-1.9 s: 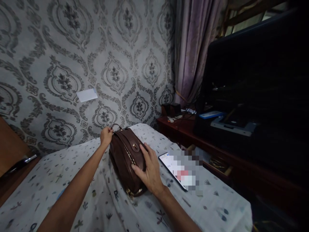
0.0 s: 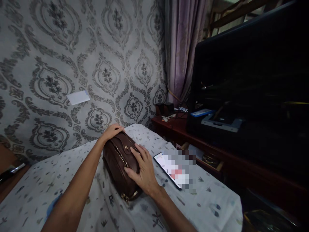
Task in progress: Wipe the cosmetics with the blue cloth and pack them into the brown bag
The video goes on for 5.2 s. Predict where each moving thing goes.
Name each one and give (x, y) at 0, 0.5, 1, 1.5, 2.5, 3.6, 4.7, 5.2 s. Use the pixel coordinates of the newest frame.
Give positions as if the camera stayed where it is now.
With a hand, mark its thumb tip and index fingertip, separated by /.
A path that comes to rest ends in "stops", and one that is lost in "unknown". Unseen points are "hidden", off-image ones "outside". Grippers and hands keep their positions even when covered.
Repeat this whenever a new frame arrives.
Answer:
left hand: (123, 128)/(124, 132) (123, 129)/(123, 133) (120, 132)/(123, 132) (117, 129)/(117, 127) (115, 127)/(116, 126) (117, 132)/(118, 130) (121, 134)/(121, 132) (121, 133)/(120, 132)
right hand: (126, 167)/(130, 149) (109, 157)/(118, 138) (109, 156)/(114, 139) (109, 156)/(116, 139) (109, 157)/(118, 135) (110, 156)/(117, 139) (119, 140)/(119, 132) (121, 145)/(121, 139)

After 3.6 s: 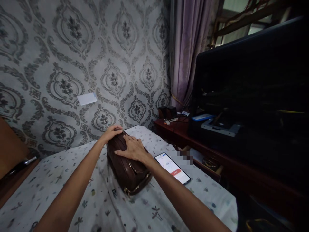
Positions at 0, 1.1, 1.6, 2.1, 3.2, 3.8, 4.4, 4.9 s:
left hand: (122, 131)/(123, 130) (125, 133)/(125, 132) (125, 133)/(124, 132) (124, 126)/(123, 125) (113, 128)/(112, 126) (112, 128)/(113, 130) (113, 128)/(115, 131) unknown
right hand: (115, 152)/(122, 137) (123, 139)/(124, 132) (125, 143)/(125, 138) (125, 144)/(125, 141) (117, 152)/(119, 140) (112, 149)/(115, 136) (112, 148)/(114, 139) (119, 151)/(121, 140)

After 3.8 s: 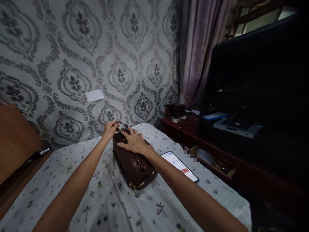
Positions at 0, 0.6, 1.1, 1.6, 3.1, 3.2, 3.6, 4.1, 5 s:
right hand: (118, 144)/(121, 132) (118, 144)/(120, 135) (125, 147)/(127, 136) (131, 146)/(136, 136) (130, 146)/(134, 138) (130, 146)/(134, 138) (132, 145)/(136, 135) (137, 149)/(140, 139) (135, 156)/(139, 139)

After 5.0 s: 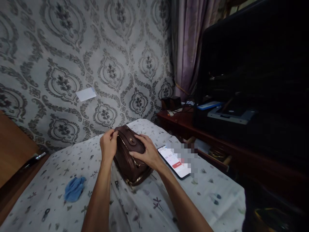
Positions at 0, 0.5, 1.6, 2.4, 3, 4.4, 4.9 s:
left hand: (117, 131)/(118, 136) (120, 132)/(120, 139) (128, 125)/(128, 128) (133, 137)/(131, 133) (131, 138)/(131, 138) stops
right hand: (130, 153)/(133, 136) (131, 152)/(133, 136) (131, 149)/(133, 137) (144, 139)/(140, 136) (148, 141)/(142, 138) (146, 148)/(144, 137) (145, 147)/(143, 139)

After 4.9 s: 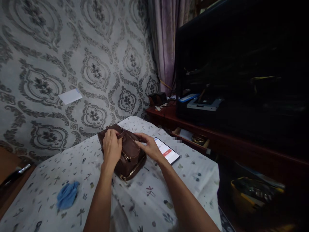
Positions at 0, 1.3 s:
right hand: (135, 141)/(132, 135) (131, 160)/(131, 131)

